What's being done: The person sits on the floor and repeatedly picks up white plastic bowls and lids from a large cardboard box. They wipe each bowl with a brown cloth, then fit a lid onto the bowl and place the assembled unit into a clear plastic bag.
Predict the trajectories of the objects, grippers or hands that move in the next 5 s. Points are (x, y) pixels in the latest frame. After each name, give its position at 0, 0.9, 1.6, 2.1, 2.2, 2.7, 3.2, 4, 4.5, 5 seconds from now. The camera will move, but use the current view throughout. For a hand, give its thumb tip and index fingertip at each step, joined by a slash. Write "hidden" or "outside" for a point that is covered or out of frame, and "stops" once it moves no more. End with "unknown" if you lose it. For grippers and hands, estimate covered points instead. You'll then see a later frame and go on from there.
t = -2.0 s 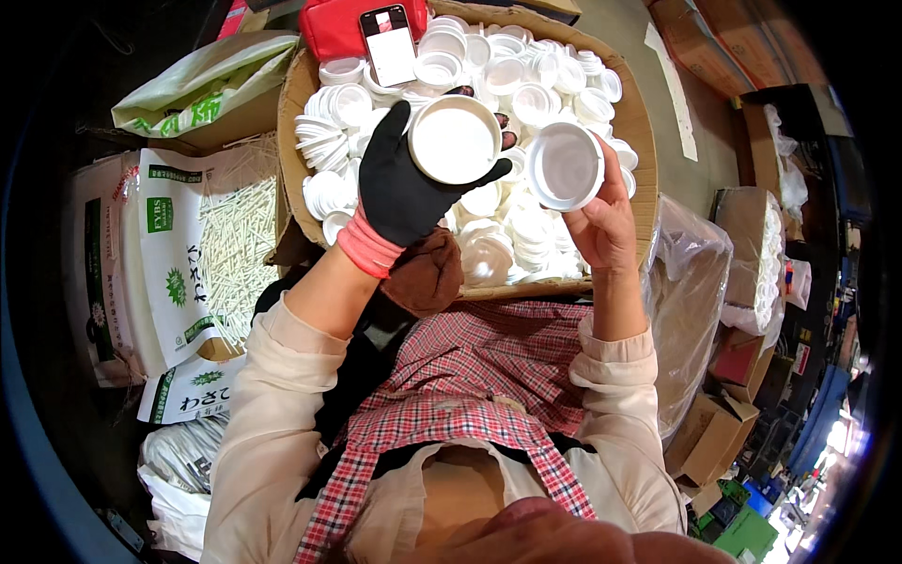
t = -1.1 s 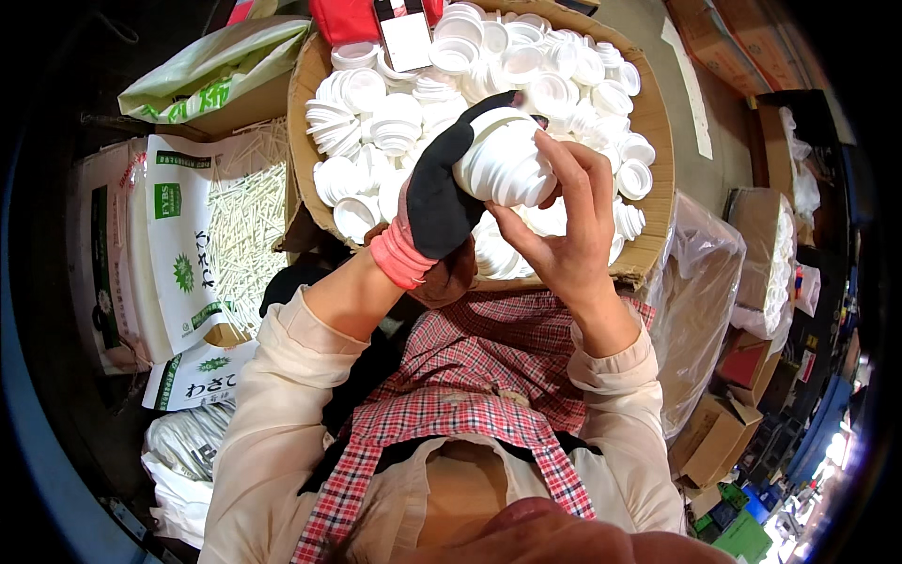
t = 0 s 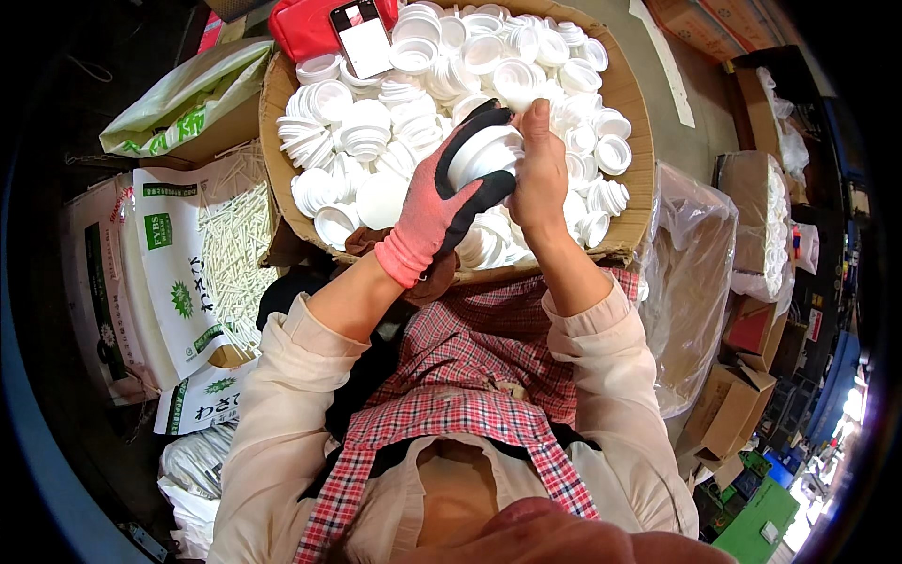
white plastic bowl: (479, 152) (444, 154) (391, 99) (427, 159) (435, 175) (433, 162) (498, 158) (646, 323) hidden hidden
white ridged plastic lid: (500, 159) (468, 162) (406, 111) (448, 183) (457, 198) (454, 182) (587, 275) (645, 326) hidden hidden
brown cloth: (420, 271) (420, 271) (420, 271) (487, 184) (491, 189) (500, 184) (501, 217) (467, 179) (467, 179) (485, 186)
left hand: (495, 183)/(492, 123) (471, 175)/(472, 116) (405, 120)/(398, 84) (448, 171)/(442, 164) (460, 188)/(453, 178) (449, 172)/(443, 162) (465, 195)/(448, 115) (419, 152)/(431, 128) (384, 143)/(382, 120) (395, 211)/(412, 179)
right hand: (541, 102)/(489, 122) (449, 191)/(470, 127) (444, 214)/(464, 194) (495, 167)/(481, 152) (492, 171)/(469, 160) (507, 170)/(490, 161) (497, 187)/(512, 106) (632, 331)/(654, 315) (634, 286)/(649, 280) (497, 200)/(485, 167)

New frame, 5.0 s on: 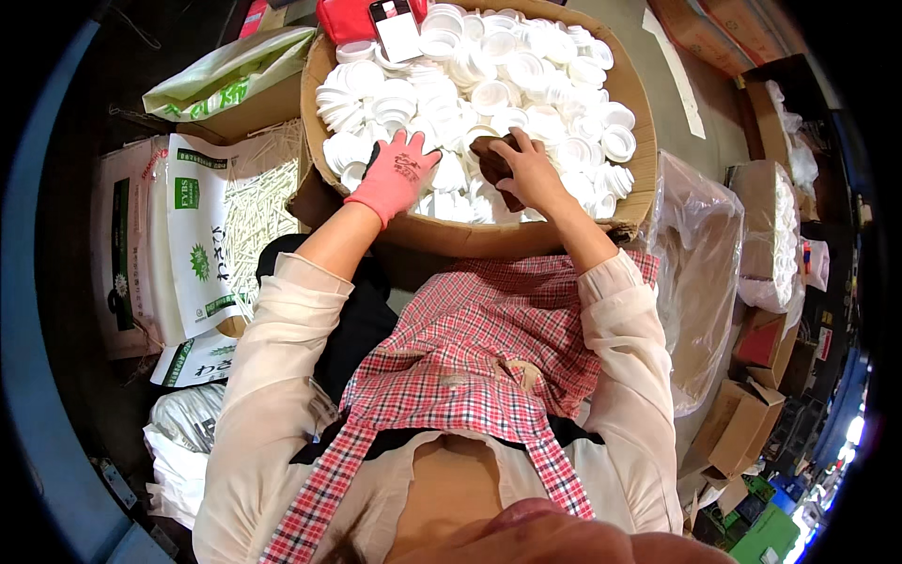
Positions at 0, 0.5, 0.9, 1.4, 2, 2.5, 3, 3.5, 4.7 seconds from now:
brown cloth: (496, 165) (434, 160) (479, 134) (456, 198) stops
white plastic bowl: hidden (443, 113) (436, 104) (428, 91) (447, 107) (458, 120) (429, 84) (449, 118) (461, 123)
white ridged plastic lid: hidden hidden hidden hidden (529, 99) (504, 165) (527, 137) (533, 116) (484, 130)
left hand: (412, 179)/(430, 151) (441, 115)/(457, 95) (458, 129)/(471, 117) (426, 93)/(448, 66) (448, 109)/(467, 69) (451, 120)/(444, 75) (388, 64)/(448, 46) (388, 74)/(469, 69) (470, 127)/(476, 87)
right hand: (507, 174)/(496, 143) (447, 159)/(452, 126) (477, 149)/(477, 105) (566, 129)/(562, 113) (547, 116)/(564, 115) (530, 186)/(493, 160) (522, 189)/(535, 120) (554, 130)/(555, 95) (488, 161)/(487, 109)

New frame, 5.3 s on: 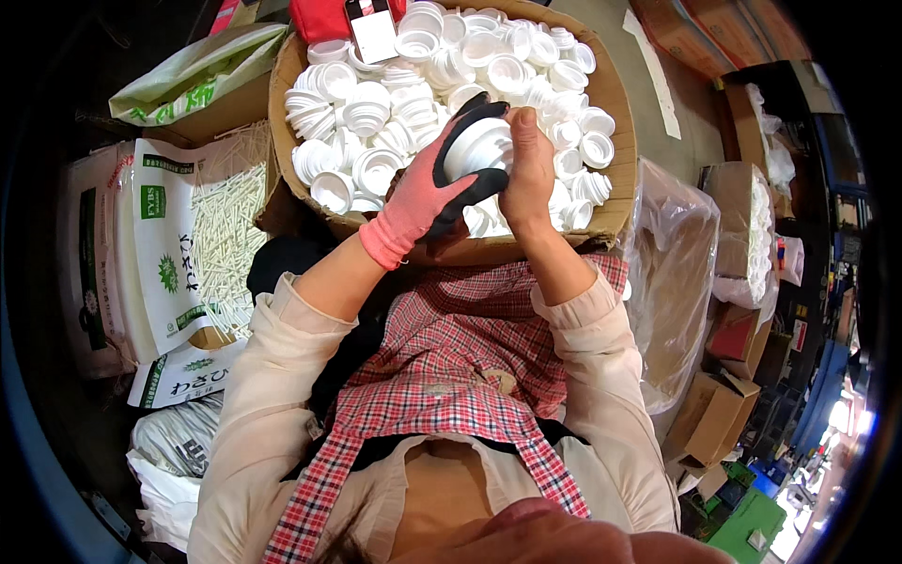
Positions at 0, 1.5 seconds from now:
left hand: (485, 176)/(479, 114) (439, 115)/(452, 109)
right hand: (524, 108)/(489, 124) (520, 157)/(501, 140)

